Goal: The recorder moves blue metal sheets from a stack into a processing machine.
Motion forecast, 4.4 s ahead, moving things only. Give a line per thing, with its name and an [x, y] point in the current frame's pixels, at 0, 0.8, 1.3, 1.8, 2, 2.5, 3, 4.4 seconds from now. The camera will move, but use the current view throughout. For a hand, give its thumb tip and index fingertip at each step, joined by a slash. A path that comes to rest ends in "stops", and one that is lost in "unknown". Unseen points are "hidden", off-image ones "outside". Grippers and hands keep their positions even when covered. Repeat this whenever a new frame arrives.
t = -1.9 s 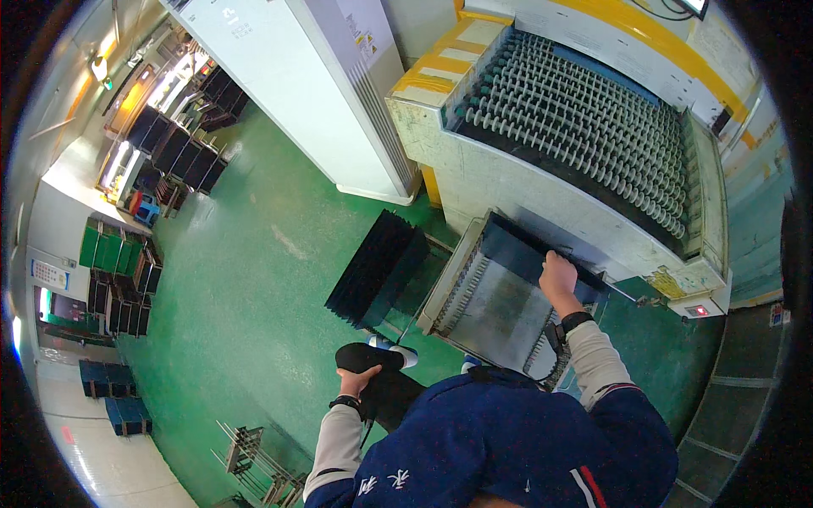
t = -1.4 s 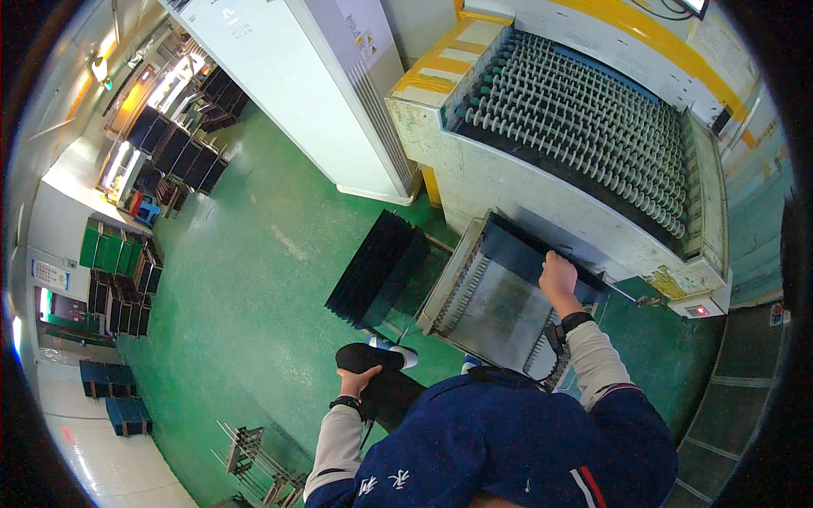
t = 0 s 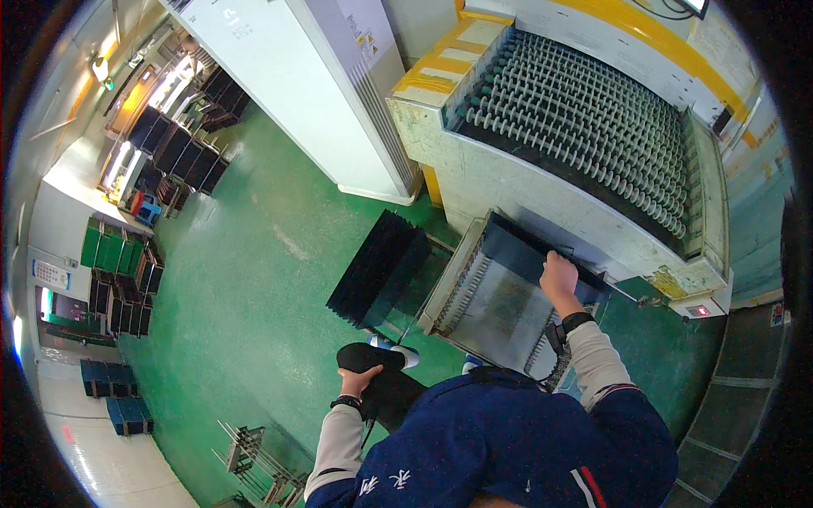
blue metal sheet: [526, 258] [527, 258] [526, 258] [526, 258] [526, 258] [536, 257] [525, 261] [607, 102]
right hand: [547, 266]/[550, 263] [547, 265]/[551, 264] [547, 265]/[551, 264] [547, 265]/[550, 264] [547, 265]/[550, 264] [553, 259]/[560, 256] [545, 259]/[556, 257] [631, 153]/[630, 150]

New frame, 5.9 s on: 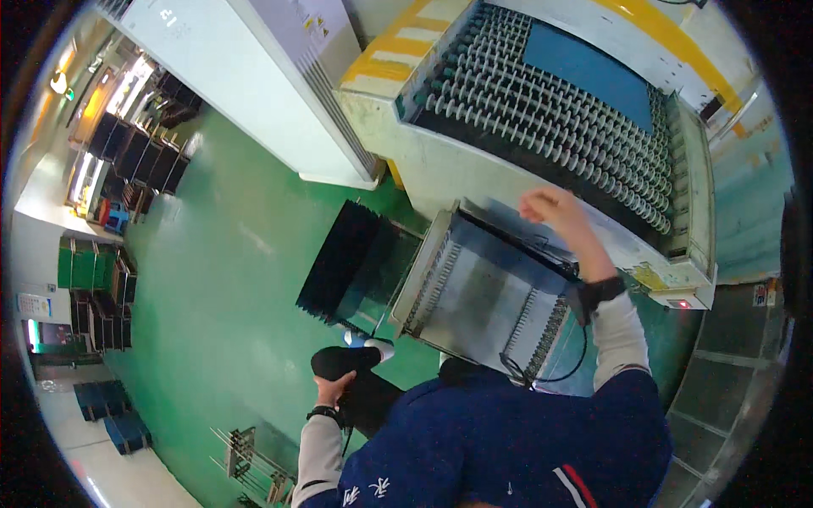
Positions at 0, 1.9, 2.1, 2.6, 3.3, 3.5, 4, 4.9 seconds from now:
blue metal sheet: hidden [603, 198] [606, 176] [662, 145] stops
blue metal sheet: hidden hidden hidden [514, 254] [502, 250] [500, 251] [510, 245] [585, 182]
right hand: [532, 198]/[527, 198] [636, 215]/[631, 211] [598, 214]/[590, 214] [566, 229]/[561, 231] [523, 249]/[528, 245] [521, 258]/[525, 251] [534, 243]/[547, 243] [590, 269]/[586, 262]

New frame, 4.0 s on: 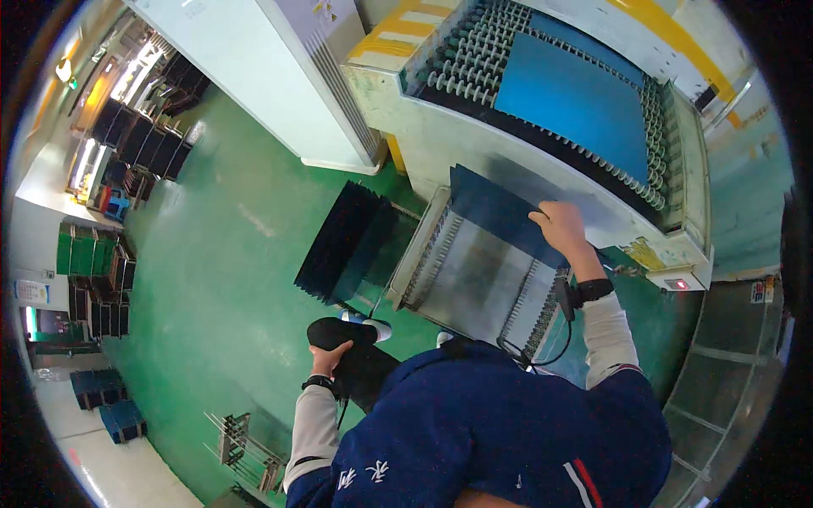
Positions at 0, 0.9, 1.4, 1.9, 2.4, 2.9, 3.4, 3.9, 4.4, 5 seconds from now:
blue metal sheet: [508, 216] [579, 155] [550, 189] [543, 188] [547, 179] [552, 179] [553, 168] [555, 164] [556, 159] [559, 156]
right hand: [531, 215]/[544, 216] [586, 240]/[582, 234] [539, 266]/[529, 270] [540, 258]/[521, 265] [550, 247]/[534, 254] [556, 245]/[541, 253] [557, 233]/[543, 240] [559, 227]/[546, 233] [561, 221]/[548, 228] [565, 218]/[550, 223]

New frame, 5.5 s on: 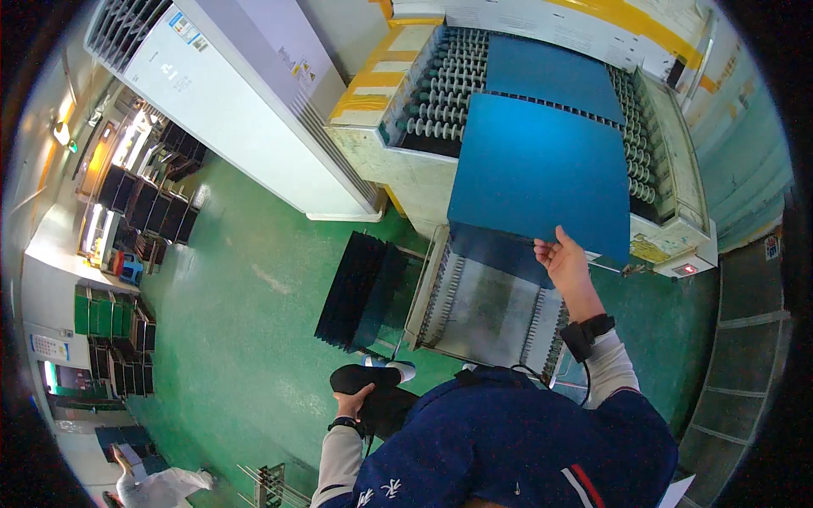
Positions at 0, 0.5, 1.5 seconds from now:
blue metal sheet: [542, 171] [546, 160] [546, 153]
right hand: [560, 226]/[548, 235] [563, 216]/[554, 223] [563, 203]/[555, 211]

